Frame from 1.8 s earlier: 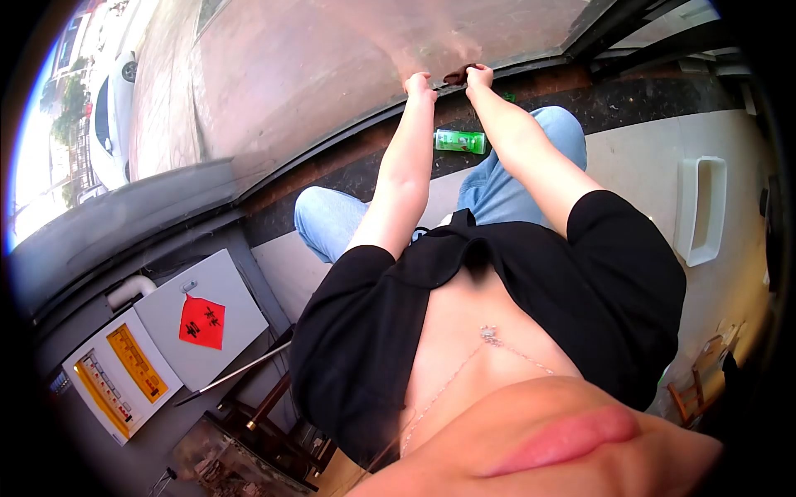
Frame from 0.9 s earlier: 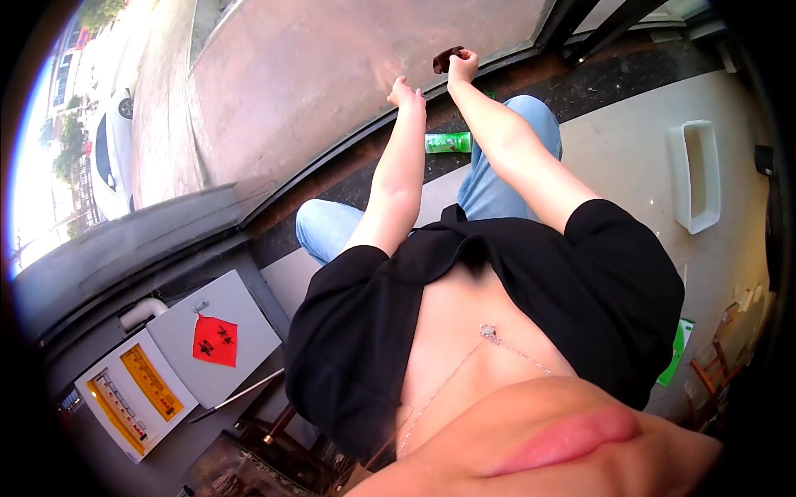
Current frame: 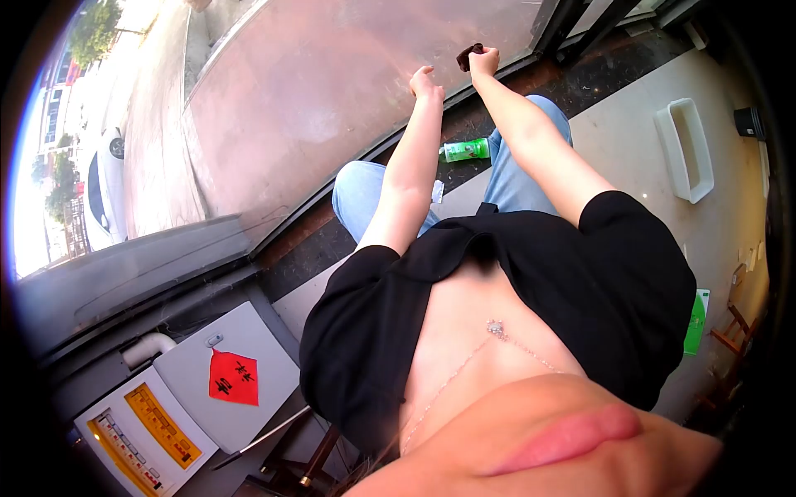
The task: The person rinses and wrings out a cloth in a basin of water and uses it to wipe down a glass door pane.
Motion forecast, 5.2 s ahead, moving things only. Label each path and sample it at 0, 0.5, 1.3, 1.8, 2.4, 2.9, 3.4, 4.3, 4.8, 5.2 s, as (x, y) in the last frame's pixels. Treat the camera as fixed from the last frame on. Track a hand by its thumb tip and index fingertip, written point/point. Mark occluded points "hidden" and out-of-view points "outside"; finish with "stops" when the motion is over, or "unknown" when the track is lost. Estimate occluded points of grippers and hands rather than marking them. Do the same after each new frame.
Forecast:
dark brown cloth: (468, 56) (456, 61) (525, 27) (520, 33) (539, 9) (531, 38) (530, 29) (524, 34) (523, 41) (527, 32)
left hand: (433, 68)/(420, 77) (431, 65)/(428, 67) (459, 56)/(445, 65) (489, 37)/(488, 48) (522, 24)/(526, 22) (504, 47)/(503, 46) (501, 56)/(499, 56) (490, 46)/(482, 55) (486, 36)/(483, 54) (484, 36)/(482, 54)
right hand: (475, 52)/(482, 50) (460, 57)/(470, 55) (528, 25)/(535, 24) (527, 25)/(528, 26) (548, 5)/(548, 10) (544, 35)/(542, 43) (531, 26)/(535, 30) (529, 30)/(531, 32) (530, 37)/(532, 38) (531, 28)/(532, 28)

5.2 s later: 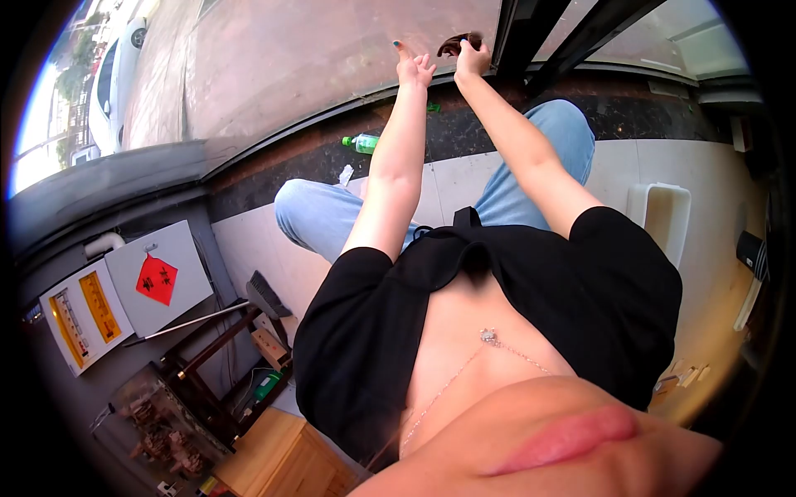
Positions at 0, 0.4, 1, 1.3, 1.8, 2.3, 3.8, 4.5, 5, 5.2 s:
dark brown cloth: (456, 43) (449, 42) (480, 58) (481, 55) (402, 68) (453, 49) (383, 76) (353, 91) (353, 96) (302, 115)
left hand: (392, 44)/(409, 58) (392, 45)/(408, 59) (394, 42)/(399, 59) (390, 46)/(392, 60) (361, 66)/(373, 81) (362, 66)/(370, 82) (341, 92)/(357, 80) (318, 100)/(334, 86) (316, 105)/(333, 92) (271, 128)/(284, 109)
right hand: (463, 40)/(466, 41) (457, 39)/(462, 39) (484, 52)/(490, 55) (486, 50)/(492, 51) (400, 71)/(404, 65) (456, 47)/(467, 45) (444, 48)/(438, 56) (436, 48)/(421, 57) (437, 46)/(426, 59) unknown

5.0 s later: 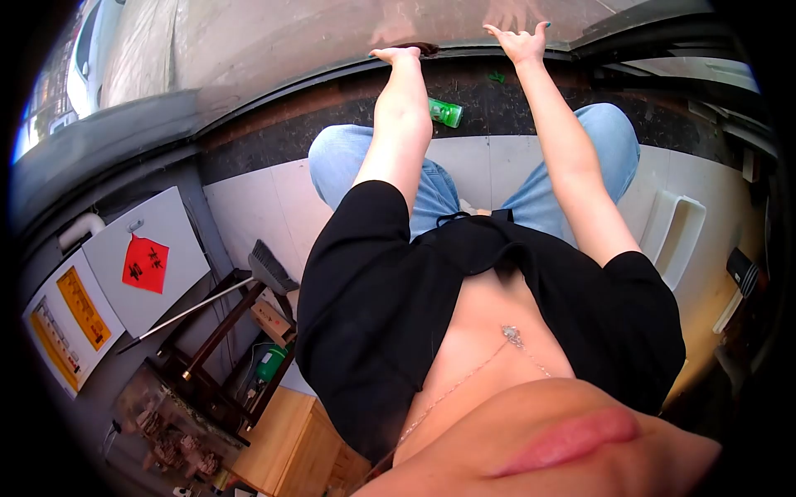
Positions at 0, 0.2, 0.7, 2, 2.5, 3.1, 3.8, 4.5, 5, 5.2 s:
dark brown cloth: (417, 48) (347, 62) (482, 45) (501, 37) (560, 46) (506, 43) (561, 44) (525, 40) (481, 41) (451, 41)
left hand: (370, 52)/(389, 39) (305, 74)/(321, 52) (440, 41)/(464, 27) (457, 30)/(475, 26) (434, 30)/(449, 22) (432, 32)/(450, 33) (478, 23)/(485, 33) unknown

